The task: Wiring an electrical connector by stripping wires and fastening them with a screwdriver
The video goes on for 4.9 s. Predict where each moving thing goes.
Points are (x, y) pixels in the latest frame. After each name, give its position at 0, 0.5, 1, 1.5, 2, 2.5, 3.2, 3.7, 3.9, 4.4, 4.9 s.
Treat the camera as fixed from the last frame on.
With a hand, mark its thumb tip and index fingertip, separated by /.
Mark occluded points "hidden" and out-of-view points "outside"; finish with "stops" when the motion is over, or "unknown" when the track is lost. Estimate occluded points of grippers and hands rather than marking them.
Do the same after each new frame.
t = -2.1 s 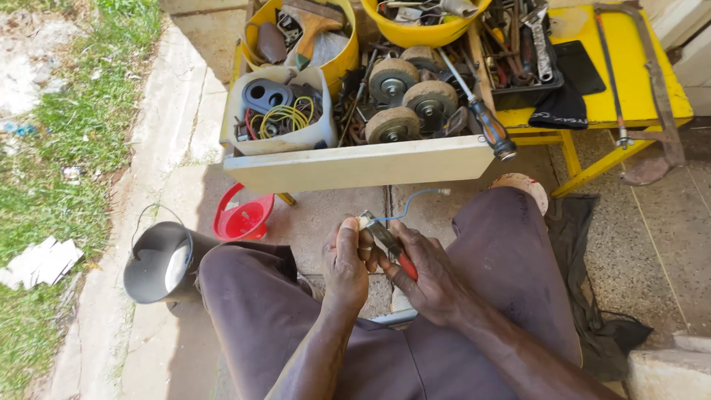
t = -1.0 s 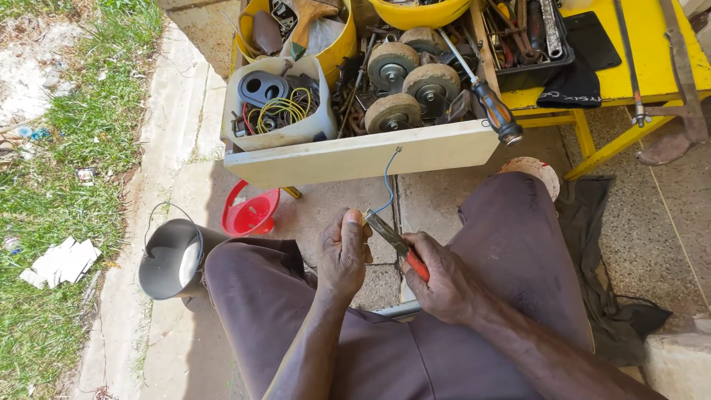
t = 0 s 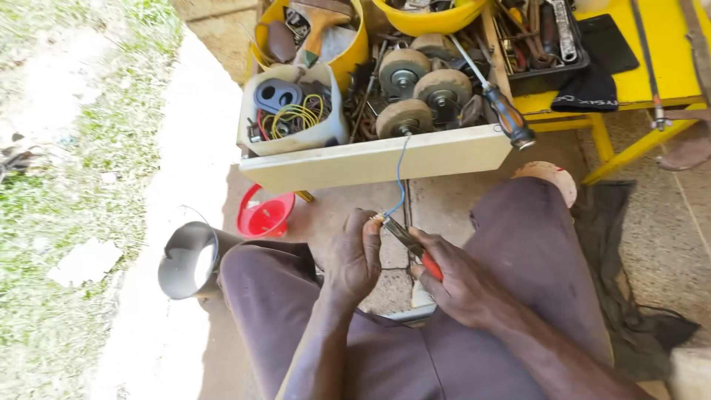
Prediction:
small cream connector with blue wire: (379, 219) (380, 222) (383, 218) (364, 216) (385, 218) (393, 225) (396, 229) (395, 227) (395, 224) (392, 221) (397, 226)
left hand: (378, 224)/(382, 224) (377, 224)/(382, 221) (379, 223)/(388, 226) (358, 222)/(377, 229) (383, 229)/(381, 229) (394, 234)/(388, 240) (398, 236)/(394, 239) (395, 235)/(398, 239) (393, 233)/(399, 236) (385, 225)/(400, 243) (395, 227)/(406, 243)
right hand: (417, 265)/(408, 231) (416, 271)/(408, 236) (423, 273)/(417, 256) (412, 271)/(408, 261) (410, 272)/(407, 267) (400, 262)/(392, 255) (418, 273)/(412, 266) (416, 267)/(416, 265) (413, 261)/(412, 264) (408, 266)/(402, 256) (404, 262)/(401, 238)

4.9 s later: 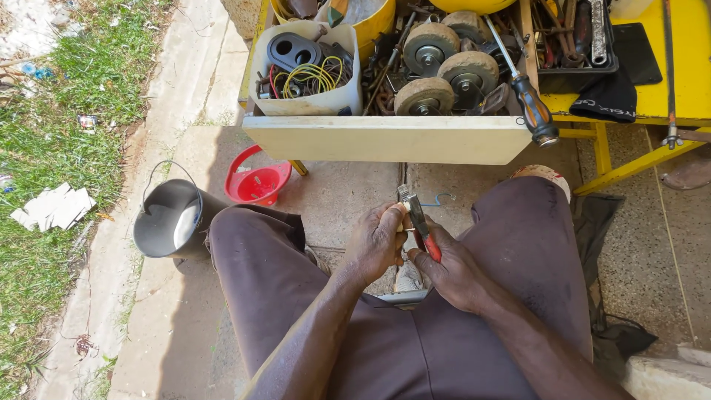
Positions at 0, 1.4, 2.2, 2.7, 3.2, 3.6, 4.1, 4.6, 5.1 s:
red-handled pliers: (422, 228) (423, 229) (418, 232) (417, 231) (419, 236) (414, 242) stops
small cream connector with blue wire: (404, 207) (399, 198) (395, 199) (391, 199) (388, 192) (392, 201) (394, 201) (388, 199) (388, 201)
left hand: (402, 208)/(410, 226) (394, 204)/(404, 221) (389, 203)/(391, 218) (382, 205)/(392, 220) (384, 197)/(392, 183) (382, 203)/(398, 193) (386, 201)/(402, 193) (381, 201)/(393, 197) (381, 201)/(395, 201)
right hand: (407, 244)/(406, 220) (412, 263)/(404, 239) (406, 262)/(408, 259) (412, 250)/(421, 248) (409, 268)/(400, 264) (415, 273)/(401, 277) (408, 268)/(397, 283) (407, 261)/(399, 278) (412, 254)/(419, 269)

